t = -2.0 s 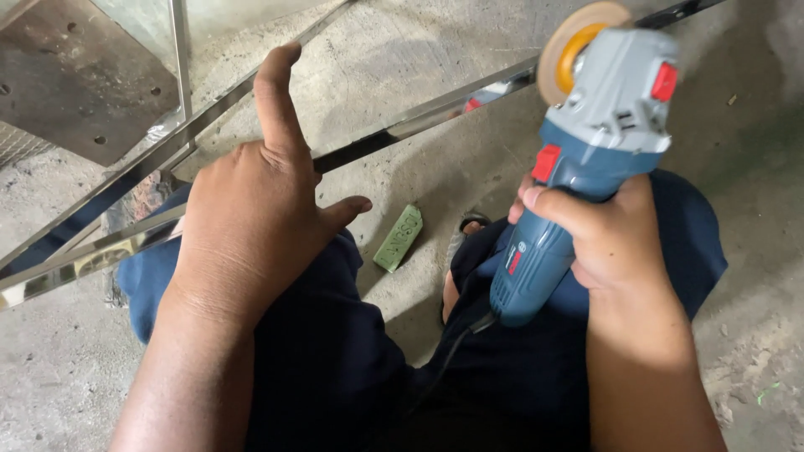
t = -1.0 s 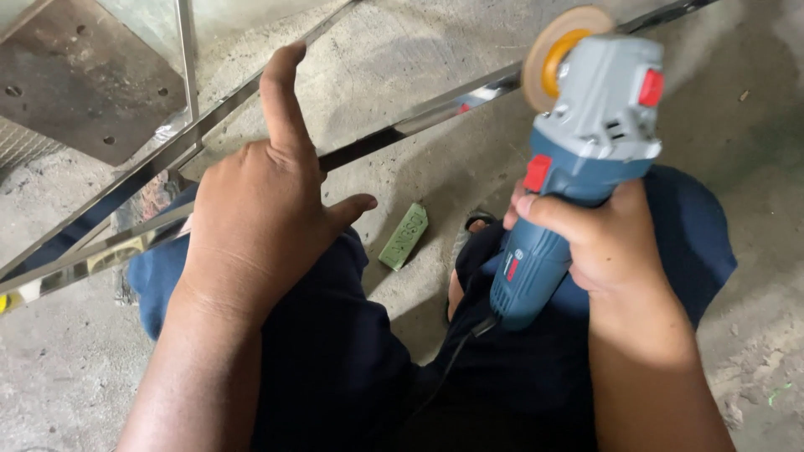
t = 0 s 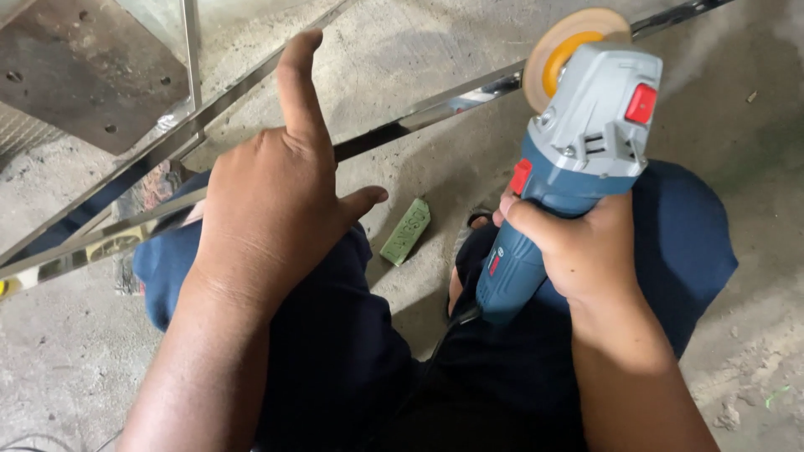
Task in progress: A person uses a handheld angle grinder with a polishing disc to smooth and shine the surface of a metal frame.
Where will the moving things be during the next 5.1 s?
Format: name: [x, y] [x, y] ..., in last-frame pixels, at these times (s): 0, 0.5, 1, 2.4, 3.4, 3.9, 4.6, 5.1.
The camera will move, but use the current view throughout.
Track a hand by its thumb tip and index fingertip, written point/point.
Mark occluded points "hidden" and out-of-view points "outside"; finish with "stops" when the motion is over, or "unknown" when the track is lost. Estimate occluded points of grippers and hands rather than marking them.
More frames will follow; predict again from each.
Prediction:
blue and silver angle grinder with polishing disc: [568, 180] [563, 177] [543, 185] [515, 196] [531, 186] [626, 194] [569, 188] [556, 191]
shiny steel tube frame: [440, 108] [442, 106] [438, 106] [433, 110] [440, 103] [418, 125] stops
left hand: [379, 203]/[304, 40] [380, 201]/[307, 37] [378, 204]/[306, 31] [377, 213]/[305, 33] [356, 208]/[289, 94] [245, 201]/[203, 144] [260, 204]/[195, 243] [271, 202]/[200, 237]
right hand: [504, 202]/[531, 183] [502, 198]/[523, 175] [483, 211]/[501, 190] [459, 222]/[469, 203] [470, 211]/[482, 191] [544, 213]/[588, 181] [504, 207]/[520, 199] [493, 214]/[512, 191]

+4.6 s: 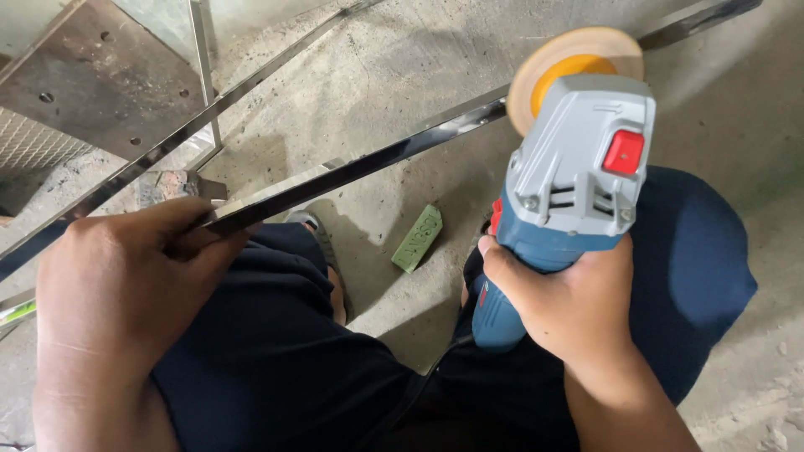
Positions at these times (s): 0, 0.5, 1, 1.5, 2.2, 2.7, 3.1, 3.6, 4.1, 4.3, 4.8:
blue and silver angle grinder with polishing disc: [560, 217] [546, 221] [529, 225] [530, 215] [524, 220] [487, 236] [483, 234] [515, 244] [495, 238] [492, 236] [465, 240]
shiny steel tube frame: [415, 143] [409, 144] [403, 137] [400, 138] [397, 141] [396, 142] [391, 142] [394, 143] [381, 148] stops
left hand: [245, 229]/[178, 271] [255, 227]/[183, 265] [261, 218]/[189, 267] [257, 220]/[184, 270] [254, 220]/[190, 269] [255, 220]/[188, 267] [252, 223]/[187, 269] [261, 217]/[201, 257] [264, 215]/[205, 259] [265, 214]/[204, 259] [271, 217]/[212, 250]
right hand: [490, 236]/[507, 228] [479, 243]/[497, 219] [466, 250]/[479, 225] [464, 244]/[483, 217] [458, 242]/[475, 218] [432, 266]/[451, 258] [423, 264]/[433, 243] [446, 266]/[468, 239] [431, 262]/[452, 235] [427, 258]/[447, 234] [410, 266]/[426, 256]

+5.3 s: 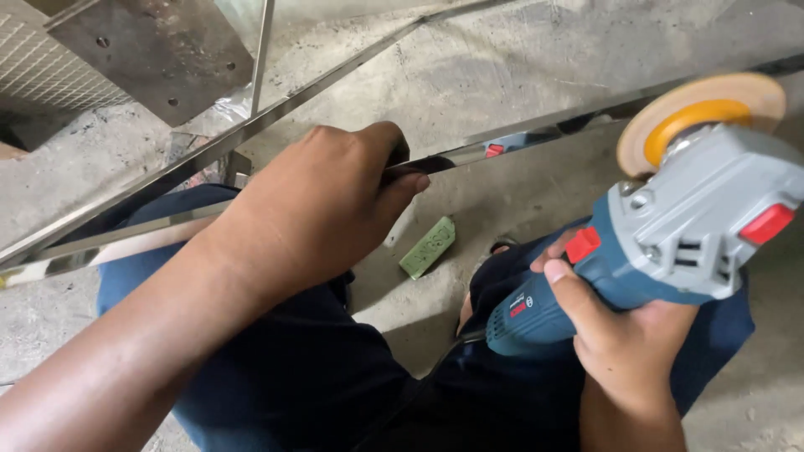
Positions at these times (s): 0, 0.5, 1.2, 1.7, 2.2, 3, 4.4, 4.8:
blue and silver angle grinder with polishing disc: [643, 246] [638, 214] [635, 213] [636, 215] [613, 235] [603, 242] [559, 235] [552, 235]
shiny steel tube frame: [477, 149] [508, 137] [506, 137] [488, 143] [460, 149] [510, 140] stops
left hand: [419, 180]/[373, 181] [402, 180]/[366, 176] [400, 178]/[358, 175] [388, 190]/[374, 162] [276, 209]/[272, 193] [342, 185]/[333, 154] [376, 181]/[317, 183] [383, 178]/[322, 179]
right hand: [555, 261]/[588, 249] [555, 223]/[577, 227] [553, 226]/[579, 222] [550, 229]/[579, 215] [533, 256]/[564, 238] [527, 263]/[546, 258] [493, 253]/[510, 234] [481, 250]/[509, 230]

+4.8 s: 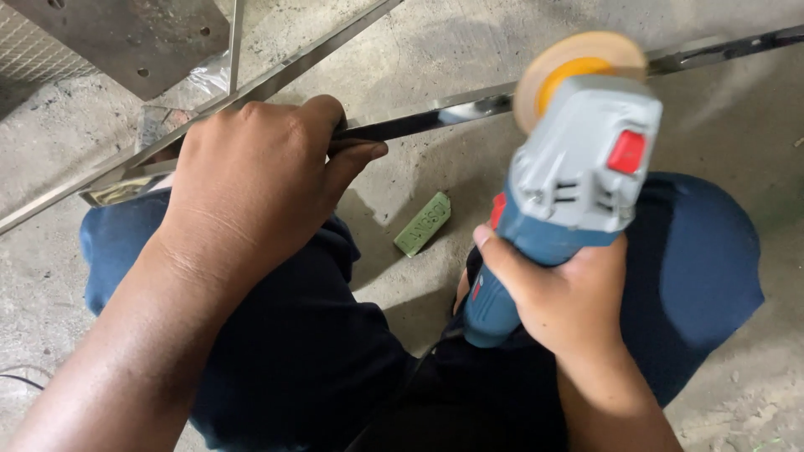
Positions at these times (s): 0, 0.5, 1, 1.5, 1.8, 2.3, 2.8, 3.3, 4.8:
blue and silver angle grinder with polishing disc: [563, 210] [577, 203] [594, 198] [563, 200] [556, 206] [524, 217] [522, 222] [511, 227] [551, 206]
shiny steel tube frame: [513, 100] [523, 93] [530, 92] [507, 95] [505, 99] [492, 104] [486, 105] [485, 106] [496, 102]
left hand: [376, 150]/[308, 153] [384, 147]/[314, 148] [387, 144]/[314, 146] [342, 147]/[297, 154] [358, 146]/[293, 155] [368, 141]/[302, 157] [376, 143]/[303, 156] [362, 148]/[307, 152] [360, 150]/[291, 160]
right hand: [485, 227]/[515, 205] [494, 218]/[539, 179] [506, 215]/[537, 213] [483, 218]/[509, 203] [478, 222]/[505, 200] [447, 238]/[471, 221] [444, 243]/[466, 225] [439, 250]/[459, 235] [472, 232]/[501, 211]

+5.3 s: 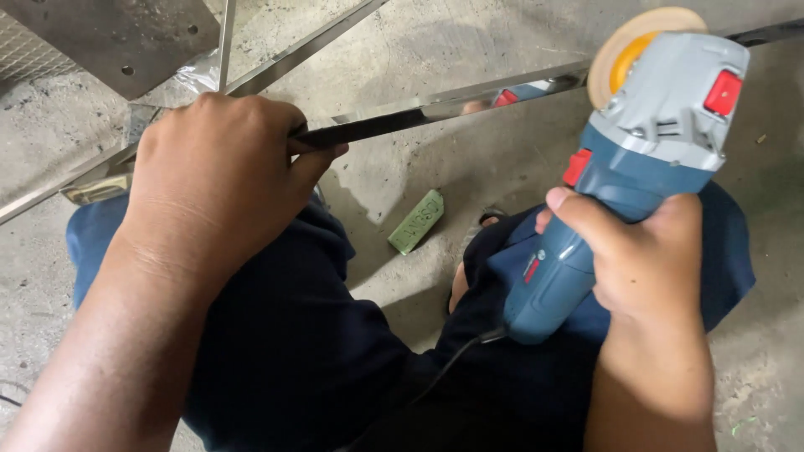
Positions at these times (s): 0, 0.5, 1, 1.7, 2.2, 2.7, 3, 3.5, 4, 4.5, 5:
blue and silver angle grinder with polishing disc: [634, 176] [535, 194] [692, 165] [589, 193] [689, 181] [602, 126] [548, 137] [629, 159] [671, 143] [734, 138] [728, 147]
shiny steel tube frame: [502, 93] [497, 96] [476, 105] [476, 102] [483, 100] [484, 110] [475, 113] [465, 116] [459, 119] [455, 117] [463, 118]
left hand: [338, 148]/[275, 167] [335, 149]/[278, 166] [310, 160]/[265, 174] [298, 160]/[262, 173] [301, 162]/[262, 169] [302, 174]/[238, 170] [310, 171]/[248, 183] [302, 171]/[250, 184] [299, 169]/[247, 190] [301, 171]/[241, 194] [299, 174]/[242, 194]
right hand: [554, 192]/[576, 188] [472, 226]/[490, 218] [613, 176]/[645, 168] [531, 244]/[548, 188] [606, 228]/[623, 219] [543, 187]/[557, 130] [485, 194]/[555, 132] [566, 200]/[630, 189] [597, 189]/[650, 193] [660, 180]/[688, 162] [648, 177]/[684, 196]

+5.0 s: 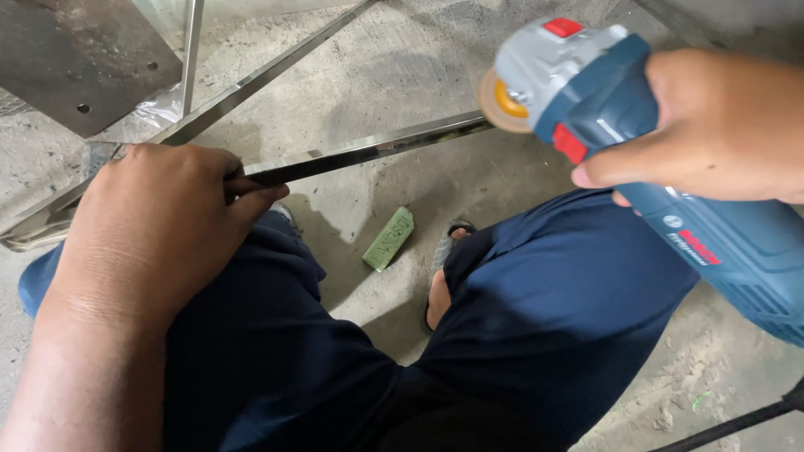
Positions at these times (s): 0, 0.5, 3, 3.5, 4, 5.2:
blue and silver angle grinder with polishing disc: [634, 144] [649, 154] hidden [786, 114] [791, 121] outside
shiny steel tube frame: [425, 133] [421, 139] [450, 130] [458, 133] [451, 132] [455, 125]
left hand: [279, 191]/[225, 214] [281, 193]/[228, 215] [267, 187]/[202, 223] [275, 186]/[208, 223] [267, 187]/[217, 220] [265, 183]/[195, 220]
right hand: [580, 173]/[608, 186] [596, 181]/[617, 180] unknown

